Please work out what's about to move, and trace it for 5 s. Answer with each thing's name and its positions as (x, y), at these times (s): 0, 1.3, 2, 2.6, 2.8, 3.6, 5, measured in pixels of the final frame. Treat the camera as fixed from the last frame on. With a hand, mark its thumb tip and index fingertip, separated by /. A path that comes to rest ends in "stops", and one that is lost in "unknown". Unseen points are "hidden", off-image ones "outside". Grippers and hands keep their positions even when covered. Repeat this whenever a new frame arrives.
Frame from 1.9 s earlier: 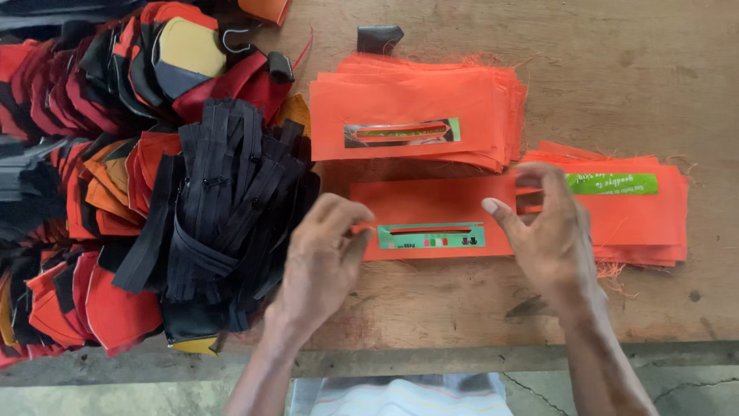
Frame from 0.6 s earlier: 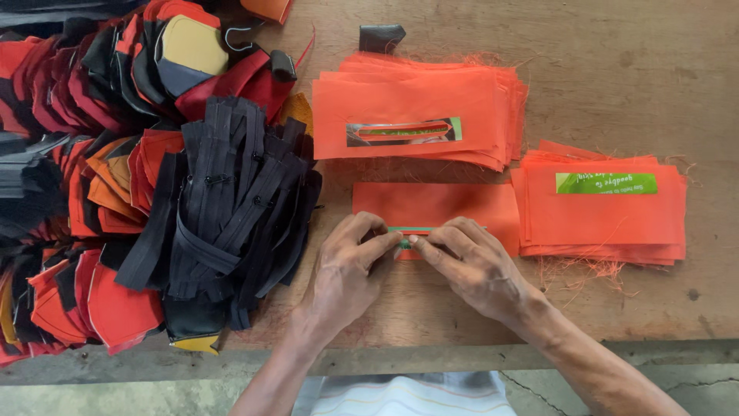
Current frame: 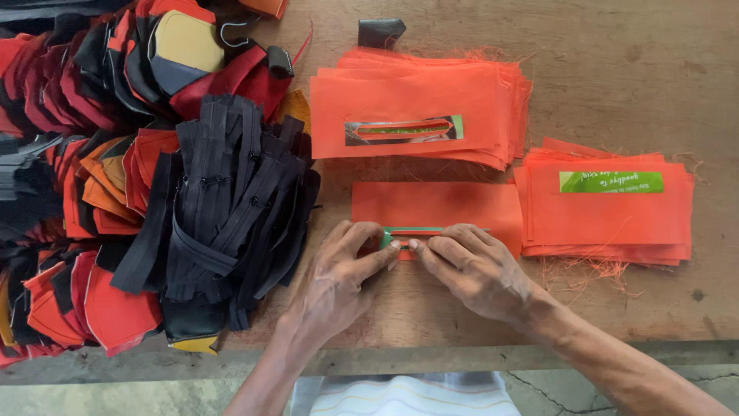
orange fabric panel with teal strip: (436, 218) (437, 220) (431, 218) (429, 215) (429, 217) (412, 214) (468, 202)
left hand: (392, 265)/(401, 246) (402, 243)/(391, 235) (391, 244)/(383, 234) (383, 244)/(379, 237) (377, 243)/(375, 232) (458, 310)/(460, 281) (397, 227)/(398, 206)
right hand: (431, 263)/(418, 244) (435, 263)/(420, 240) (464, 263)/(444, 237) (490, 257)/(472, 239) (484, 252)/(488, 238) (464, 234)/(468, 221) (522, 203)/(559, 145)

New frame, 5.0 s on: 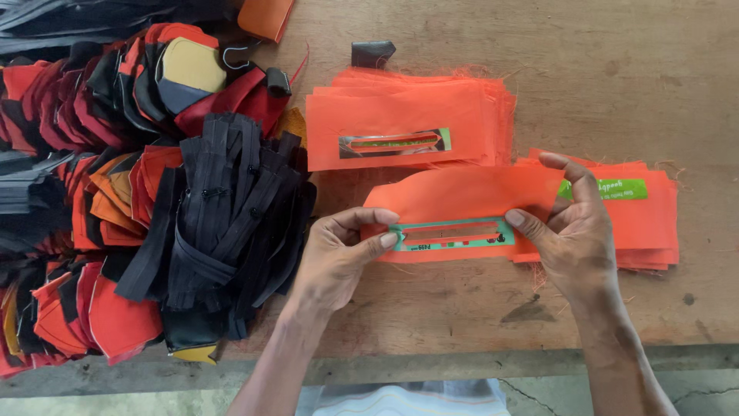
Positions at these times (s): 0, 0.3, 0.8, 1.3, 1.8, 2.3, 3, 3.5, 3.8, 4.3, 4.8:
orange fabric panel with teal strip: (458, 214) (463, 216) (448, 221) (452, 215) (454, 216) (449, 214) (441, 218) (442, 209) (408, 216) (382, 218) (381, 229)
left hand: (391, 238)/(392, 218) (394, 247)/(399, 229) (392, 241)/(378, 225) (396, 236)/(379, 220) (399, 232)/(368, 180) (393, 229)/(386, 203) (387, 231)/(379, 192) (329, 234)/(380, 196) (419, 232)/(421, 214) (420, 232)/(419, 215) (413, 231)/(424, 224)
right hand: (509, 213)/(541, 159) (510, 214)/(536, 162) (501, 222)/(529, 168) (505, 219)/(533, 166) (510, 219)/(542, 163) (510, 219)/(527, 171) (498, 230)/(507, 185) (501, 220)/(509, 177) (459, 232)/(481, 182) (440, 228)/(472, 193) (436, 222)/(466, 186)

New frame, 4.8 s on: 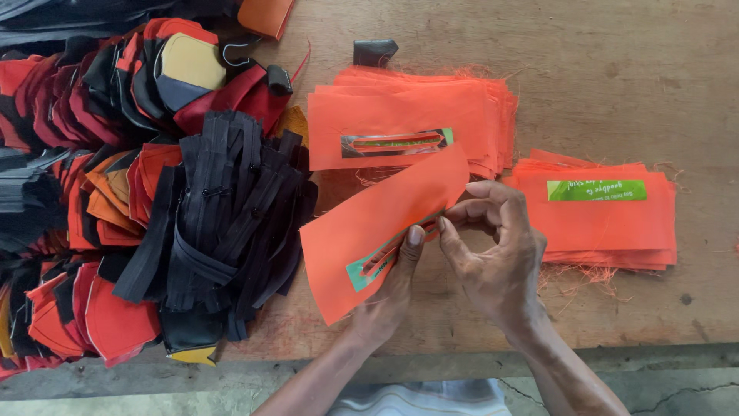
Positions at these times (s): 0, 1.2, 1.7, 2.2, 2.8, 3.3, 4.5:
orange fabric panel with teal strip: (386, 229) (393, 218) (382, 213) (440, 217) (410, 135) (412, 127) (410, 128)
left hand: (418, 231)/(428, 223) (425, 241)/(427, 226) (416, 233)/(410, 215) (407, 241)/(397, 212) (311, 159)/(284, 103) (382, 161)/(341, 105) (452, 212)/(445, 160)
right hand: (441, 221)/(472, 185) (441, 239)/(454, 183) (489, 258)/(496, 182) (496, 248)/(499, 216) (512, 173)/(510, 150) (483, 143)/(503, 105) (530, 214)/(533, 185)

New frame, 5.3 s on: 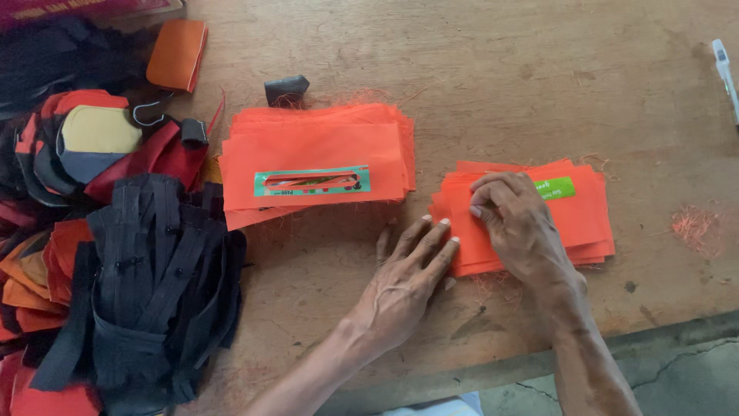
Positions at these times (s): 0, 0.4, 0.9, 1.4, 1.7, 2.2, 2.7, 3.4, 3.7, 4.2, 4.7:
orange fabric panel with lime-green strip: (533, 211) (526, 211) (530, 212) (526, 210) (597, 173) (404, 252) (382, 291) (362, 290) stops
left hand: (449, 280)/(452, 239) (451, 278)/(454, 229) (452, 278)/(445, 226) (452, 276)/(443, 225) (456, 291)/(444, 220) (348, 268)/(361, 242) (333, 305)/(342, 247) (316, 294)/(301, 266) (333, 285)/(333, 272) (332, 287)/(331, 279) (323, 306)/(333, 280)
right hand: (469, 209)/(476, 201) (473, 251)/(475, 228) (467, 248)/(470, 222) (518, 186)/(518, 184) (557, 213)/(568, 217) (429, 237)/(429, 222) (374, 261)/(368, 244) (361, 274)/(349, 259) (360, 276)/(347, 263) (371, 279)/(348, 267) (371, 294)/(347, 275)

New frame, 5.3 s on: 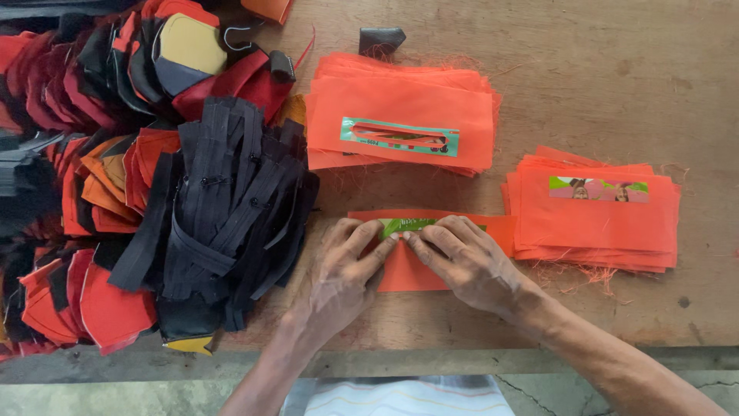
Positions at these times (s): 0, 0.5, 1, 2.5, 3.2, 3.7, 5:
left hand: (378, 265)/(392, 236) (379, 267)/(391, 239) (392, 235)/(383, 220) (395, 238)/(373, 227) (415, 275)/(439, 224) (419, 277)/(443, 229) (419, 278)/(445, 232)
right hand: (429, 255)/(411, 232) (430, 259)/(410, 233) (426, 257)/(413, 238) (470, 262)/(447, 232) (470, 239)/(468, 227) (467, 243)/(467, 234) (473, 240)/(468, 228)

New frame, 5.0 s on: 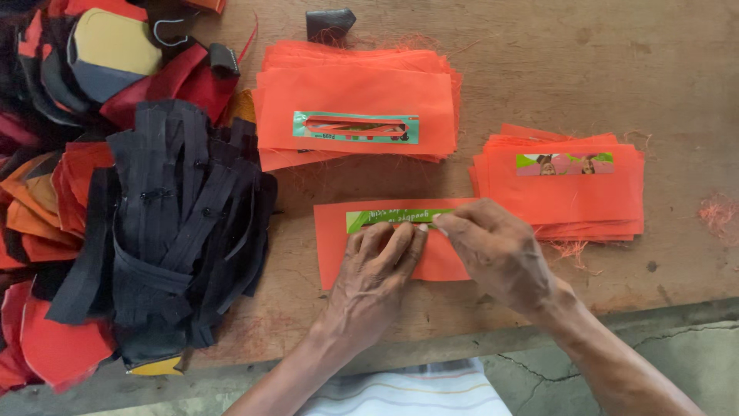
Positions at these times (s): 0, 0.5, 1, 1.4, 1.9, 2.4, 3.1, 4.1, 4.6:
right hand: (447, 230)/(441, 218) (459, 246)/(440, 226) (447, 214)/(450, 197) (453, 223)/(450, 213) (442, 238)/(438, 223) (457, 250)/(432, 224) (463, 254)/(435, 226) (445, 227)/(448, 212) (436, 228)/(442, 216)

